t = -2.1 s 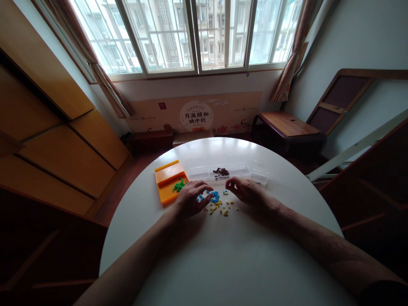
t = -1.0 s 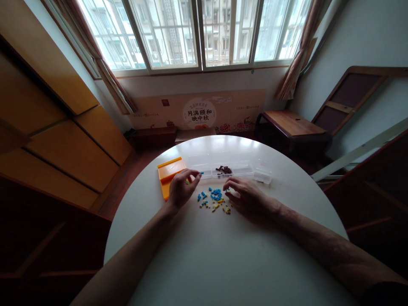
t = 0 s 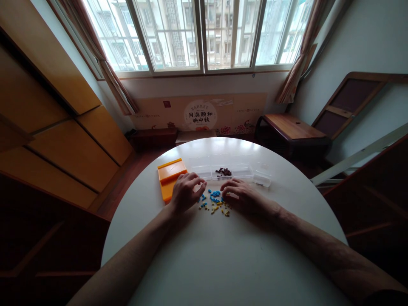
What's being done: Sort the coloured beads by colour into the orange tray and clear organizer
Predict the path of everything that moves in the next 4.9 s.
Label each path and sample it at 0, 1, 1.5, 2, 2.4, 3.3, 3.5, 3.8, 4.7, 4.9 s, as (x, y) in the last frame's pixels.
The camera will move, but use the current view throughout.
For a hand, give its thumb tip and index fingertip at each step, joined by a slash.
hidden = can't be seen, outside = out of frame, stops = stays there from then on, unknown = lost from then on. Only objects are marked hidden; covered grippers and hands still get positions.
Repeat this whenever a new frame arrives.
small blue bead: hidden hidden (223, 195) (221, 197) (221, 200) (197, 176) (196, 176) hidden hidden hidden
left hand: (205, 183)/(204, 185) (212, 196)/(213, 197) (216, 199)/(218, 198) (220, 199)/(219, 199) (219, 197)/(220, 198) (195, 175)/(195, 177) (195, 175)/(194, 177) (197, 176)/(197, 178) (221, 197)/(219, 197) (222, 196)/(220, 196)

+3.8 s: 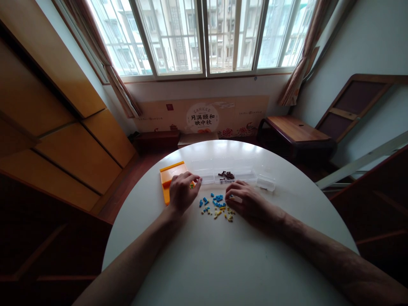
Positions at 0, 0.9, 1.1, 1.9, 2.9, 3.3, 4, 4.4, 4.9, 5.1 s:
small blue bead: hidden (225, 200) (225, 200) (198, 179) hidden hidden hidden hidden hidden hidden
left hand: (201, 179)/(200, 182) (225, 201)/(223, 201) (225, 201)/(224, 201) (196, 178)/(196, 179) (202, 182)/(203, 183) (216, 202)/(218, 199) (217, 203)/(220, 201) (217, 206)/(221, 204) (218, 208)/(221, 206) (217, 206)/(219, 206)
right hand: (227, 201)/(227, 203) (229, 199)/(228, 201) (228, 200)/(229, 201) (229, 196)/(227, 196) (227, 201)/(220, 195) (226, 202)/(218, 198) (228, 197)/(226, 199) (231, 196)/(228, 198) stops

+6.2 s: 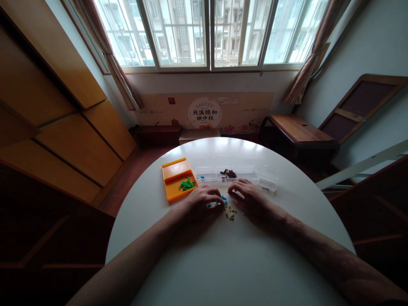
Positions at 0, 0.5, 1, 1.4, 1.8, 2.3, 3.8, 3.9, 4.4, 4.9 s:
small blue bead: hidden (223, 199) (202, 174) hidden hidden hidden hidden hidden hidden hidden
small blue bead: hidden hidden hidden hidden (227, 195) (203, 174) hidden hidden hidden hidden
small blue bead: hidden hidden hidden hidden hidden hidden (222, 194) (221, 194) (203, 176) hidden
left hand: (221, 207)/(224, 206) (220, 201)/(220, 202) (200, 174)/(200, 174) (217, 189)/(215, 189) (226, 197)/(225, 198) (203, 175)/(202, 177) (221, 198)/(219, 197) (220, 196)/(219, 197) (201, 177)/(201, 178) (206, 181)/(206, 183)
right hand: (232, 195)/(231, 197) (233, 193)/(232, 195) (232, 192)/(231, 195) (232, 193)/(232, 194) (231, 196)/(231, 197) (231, 196)/(232, 197) (225, 193)/(223, 195) (224, 194)/(223, 195) (225, 200)/(226, 202) (224, 205)/(224, 204)

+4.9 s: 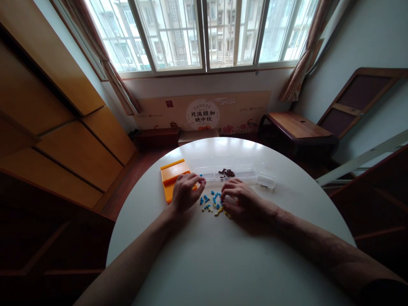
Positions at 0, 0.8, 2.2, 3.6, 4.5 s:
left hand: (204, 182)/(205, 183) (213, 198)/(214, 199) (220, 202)/(220, 200) (215, 198)/(217, 197) (218, 200)/(218, 200)

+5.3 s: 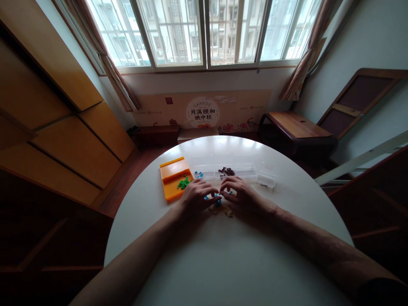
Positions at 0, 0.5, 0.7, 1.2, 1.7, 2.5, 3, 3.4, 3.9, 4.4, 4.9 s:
small blue bead: (219, 193) (202, 175) hidden hidden hidden hidden hidden hidden hidden hidden hidden
small blue bead: hidden hidden hidden hidden hidden hidden (219, 192) (221, 192) (218, 186) (215, 180) (212, 174)
left hand: (219, 197)/(217, 194) (202, 177)/(202, 177) (199, 175)/(199, 172) (215, 193)/(215, 191) (221, 194)/(218, 193) (201, 175)/(200, 176) (213, 187)/(211, 186) (221, 195)/(220, 192) (215, 190)/(219, 187) (202, 175)/(203, 176) (205, 178)/(206, 179)
right hand: (222, 193)/(222, 193) (222, 195)/(218, 191) (220, 197)/(214, 193) (222, 192)/(221, 193) (222, 195)/(219, 195) (221, 203)/(216, 202) (221, 194)/(220, 195) (221, 195)/(222, 195) (225, 192)/(215, 187) (219, 202)/(215, 201) (220, 206)/(218, 206)

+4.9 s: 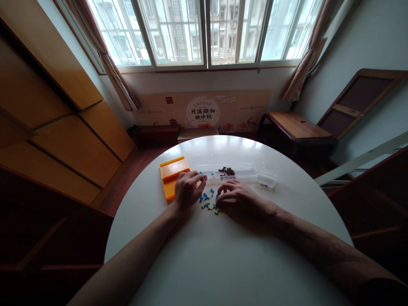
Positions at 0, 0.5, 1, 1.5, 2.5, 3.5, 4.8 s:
small blue bead: hidden hidden (218, 197) (220, 192) (203, 174) hidden hidden
left hand: (206, 178)/(207, 179) (209, 181)/(209, 182) (211, 184)/(212, 185) (219, 195)/(218, 195) (201, 176)/(202, 175) (219, 196)/(219, 193) (202, 174)/(201, 176)
right hand: (220, 206)/(218, 206) (220, 206)/(215, 206) (221, 198)/(219, 199) (223, 192)/(224, 191) (221, 197)/(220, 198) (223, 192)/(223, 193) (221, 199)/(218, 201)

